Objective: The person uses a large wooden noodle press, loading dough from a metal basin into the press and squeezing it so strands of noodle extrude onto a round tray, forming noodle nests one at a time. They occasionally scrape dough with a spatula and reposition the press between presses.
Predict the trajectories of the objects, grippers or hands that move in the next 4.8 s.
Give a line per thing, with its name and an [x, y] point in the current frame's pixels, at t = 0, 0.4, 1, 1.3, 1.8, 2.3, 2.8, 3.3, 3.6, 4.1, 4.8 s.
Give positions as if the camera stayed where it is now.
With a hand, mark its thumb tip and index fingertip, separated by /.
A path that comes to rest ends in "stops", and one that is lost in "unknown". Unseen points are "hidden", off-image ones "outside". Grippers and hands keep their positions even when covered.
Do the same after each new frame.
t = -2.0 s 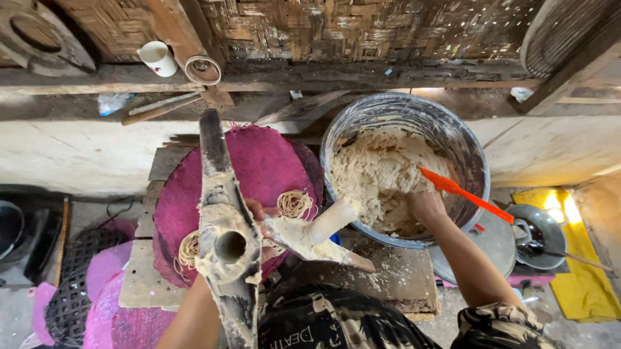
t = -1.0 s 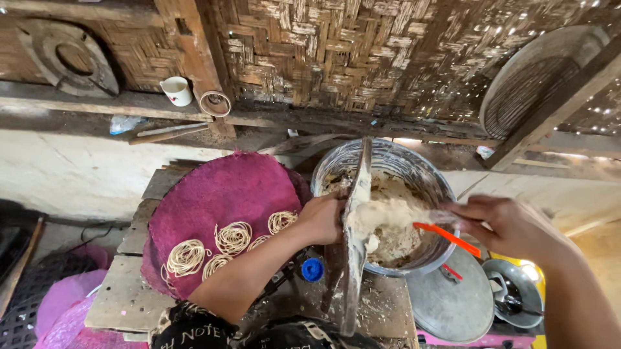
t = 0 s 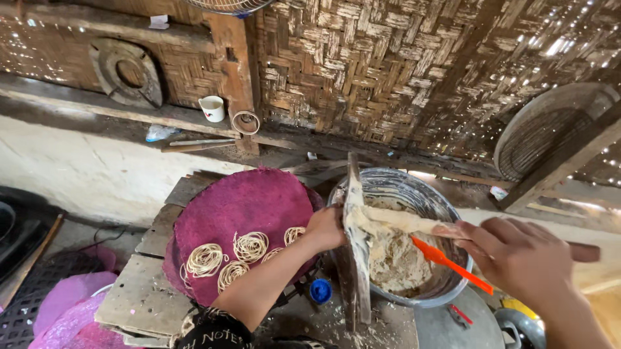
wooden noodle press half with metal barrel: [356, 225] [366, 234] [329, 217] [355, 234] [339, 225] [355, 235] [352, 231] [360, 229] [339, 214] [355, 225] [357, 225]
wooden noodle press plunger: [343, 264] [352, 277] [349, 263] [340, 276] [327, 264] [341, 280] [342, 280] [347, 266] [361, 254] [360, 278] [334, 269]
flat brown dough scraper stick: [471, 235] [448, 249] [421, 246] [440, 240] [439, 239] [449, 244] [433, 243] [379, 229] [422, 244] [404, 229] [408, 260]
left hand: [349, 229]/[345, 216] [357, 241]/[358, 225] [338, 214]/[337, 206] [352, 238]/[348, 224] [334, 234]/[330, 222] [355, 245]/[350, 226] [349, 241]/[346, 224] [356, 230]/[347, 220] [342, 219]/[339, 209] [351, 226]/[348, 215] [351, 235]/[346, 218]
right hand: [466, 242]/[472, 228] [418, 250]/[407, 239] [435, 256]/[439, 240] [449, 245]/[451, 237] [428, 250]/[423, 231] [453, 249]/[456, 242] [411, 252]/[394, 231] [395, 255]/[396, 247] [430, 263]/[435, 257] [411, 248]/[417, 244] [428, 264]/[426, 257]

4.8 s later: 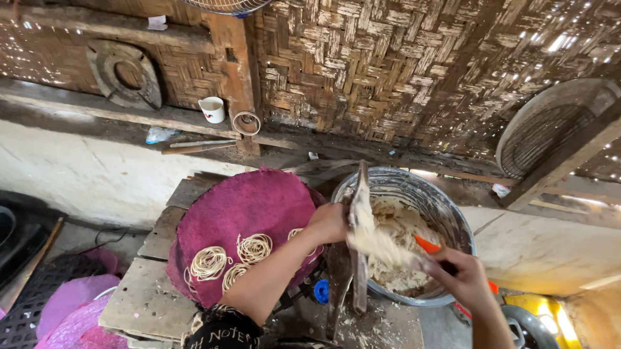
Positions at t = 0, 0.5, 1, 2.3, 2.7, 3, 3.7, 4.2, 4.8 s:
wooden noodle press half with metal barrel: [360, 225] [356, 224] [353, 218] [267, 193] [325, 233] [275, 227] outside outside [136, 241]
wooden noodle press plunger: [338, 269] [343, 275] [346, 271] [338, 218] [355, 207] [312, 194] outside [102, 322] [267, 272]
flat brown dough scraper stick: [412, 260] [416, 237] [415, 245] [400, 282] [378, 271] [407, 259] [418, 291] stops
round woven tray with magenta mesh: [246, 235] [246, 235] [246, 235] [246, 235] [246, 235] [246, 235] [261, 239] [276, 246] [242, 250]
left hand: [355, 236]/[349, 218] [357, 231]/[362, 219] [358, 233]/[367, 216] [298, 191]/[297, 181] [327, 223]/[331, 197] [280, 215]/[279, 189] outside outside [185, 253]/[172, 227]
right hand: [432, 263]/[430, 257] [429, 251]/[436, 248] [427, 258]/[432, 256] [412, 300]/[411, 295] [383, 291]/[382, 295] [415, 284]/[417, 282] [337, 224]/[331, 224] [343, 289]/[337, 284] [357, 274]/[296, 309]

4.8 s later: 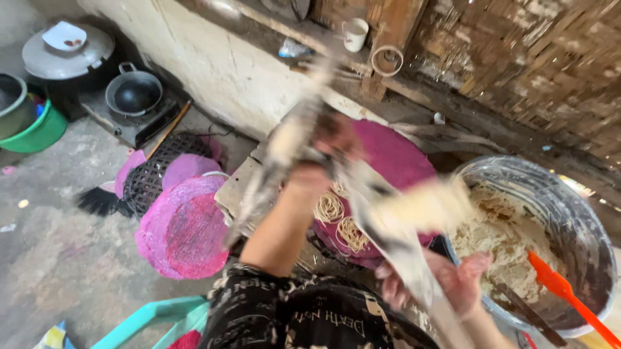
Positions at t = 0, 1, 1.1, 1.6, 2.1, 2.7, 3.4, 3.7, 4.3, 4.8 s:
wooden noodle press half with metal barrel: [288, 145] [371, 199] [374, 200] [396, 202] [400, 200] [399, 195] [398, 204] [425, 199] [420, 229] [421, 228]
wooden noodle press plunger: [388, 223] [412, 199] [409, 199] [449, 195] [432, 193] [431, 199] [425, 207] [457, 203] [451, 239] [452, 241]
left hand: [323, 174]/[323, 144] [371, 220]/[374, 189] [372, 220]/[377, 190] [361, 130]/[406, 72] [343, 90]/[385, 84] [339, 91]/[379, 83] [358, 103]/[393, 100] [378, 75]/[435, 70] [384, 119]/[419, 118] [374, 114]/[415, 111]
right hand: [480, 266]/[391, 265] [397, 246]/[429, 198] [391, 243]/[423, 195] [492, 273]/[425, 236] [464, 237]/[442, 235] [470, 267]/[458, 263] [456, 269]/[450, 260] [492, 278]/[464, 259] [491, 306]/[471, 304] [485, 309]/[476, 306]

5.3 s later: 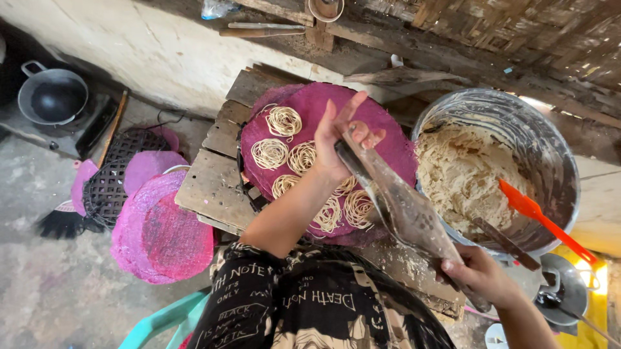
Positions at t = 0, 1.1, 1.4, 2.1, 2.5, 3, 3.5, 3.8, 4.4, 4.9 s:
wooden noodle press half with metal barrel: [382, 206] [398, 151] [400, 148] [402, 162] [354, 141] [201, 249] [231, 247] [258, 217] [375, 145] [370, 155]
wooden noodle press plunger: [409, 211] [426, 153] [432, 162] [427, 167] [373, 134] [154, 243] [189, 246] [233, 223] [395, 136] [393, 148]
left hand: [326, 99]/[365, 93] [338, 28]/[374, 18] [338, 40]/[373, 31] [353, 51]/[391, 45] [377, 152]/[376, 129] [190, 234]/[190, 211] [209, 241]/[216, 219] [252, 215]/[265, 200] [371, 160]/[352, 135] [273, 43]/[326, 23]
right hand: [445, 266]/[440, 266] [463, 194]/[458, 208] [460, 198]/[461, 215] [453, 202]/[448, 216] [425, 165]/[408, 159] [404, 134]/[396, 141] [398, 203]/[390, 203] [373, 248]/[362, 240] [436, 183]/[402, 195] [435, 176]/[423, 204]

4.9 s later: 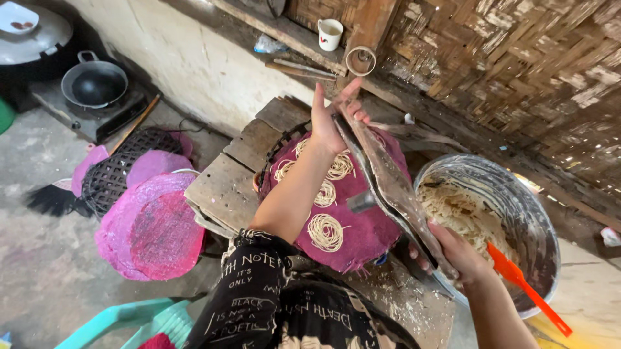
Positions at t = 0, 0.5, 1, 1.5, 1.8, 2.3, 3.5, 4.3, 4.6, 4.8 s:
wooden noodle press half with metal barrel: [376, 190] [378, 194] [371, 192] [375, 214] [396, 208] [312, 198] [293, 193] [470, 190] [475, 196] [475, 197]
wooden noodle press plunger: [398, 188] [401, 192] [392, 190] [392, 213] [416, 208] [297, 193] [272, 187] [480, 169] [494, 180] [495, 182]
flat brown dough scraper stick: [495, 302] [495, 302] [495, 302] [495, 302] [495, 302] [495, 302] [495, 302] [461, 284] [481, 289] [522, 292]
left hand: [317, 81]/[363, 76] [317, 91]/[355, 88] [312, 78]/[346, 82] [332, 115]/[353, 125] [363, 145]/[389, 141] [317, 199]/[323, 168] [295, 178]/[307, 171] [485, 194]/[495, 182] [494, 195]/[487, 184] [493, 195]/[487, 188]
right hand: [431, 222]/[416, 246] [436, 226]/[429, 251] [429, 233]/[423, 247] [426, 252]/[421, 269] [445, 252]/[431, 263] [381, 215]/[373, 207] [397, 216]/[392, 204] [469, 290]/[472, 294] [497, 308]/[493, 302] [532, 307]/[529, 296]

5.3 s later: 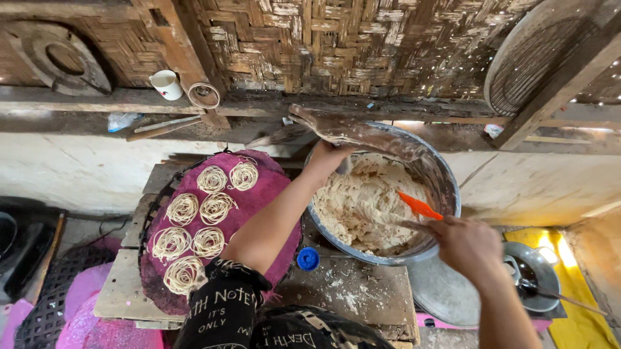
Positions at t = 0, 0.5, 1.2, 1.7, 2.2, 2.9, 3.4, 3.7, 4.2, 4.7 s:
wooden noodle press half with metal barrel: [349, 148] [383, 193] [320, 204] [229, 194] [201, 212] [187, 206] [205, 240] [230, 224] [332, 202] [335, 195]
wooden noodle press plunger: [355, 132] [398, 184] [469, 216] [341, 190] [309, 224] [289, 205] [282, 245] [287, 240] [352, 228] [332, 249]
flat brown dough scraper stick: [415, 226] [414, 230] [411, 237] [392, 220] [456, 245] [362, 224] [356, 220] [386, 220] [405, 207] [427, 210]
left hand: [357, 146]/[349, 134] [372, 201]/[369, 194] [322, 211]/[331, 176] [292, 215]/[283, 198] [252, 227]/[244, 209] [224, 209]/[221, 190] [235, 228]/[236, 215] [255, 223]/[256, 214] [333, 211]/[333, 195] [325, 197]/[322, 181]
right hand: [434, 234]/[432, 228] [390, 164]/[409, 136] [542, 231]/[574, 227] [391, 222]/[397, 203] [416, 236]/[418, 234] [362, 224]/[360, 222] [357, 221]/[358, 221] [399, 228]/[393, 223] [416, 216]/[409, 202] [407, 213]/[396, 200]

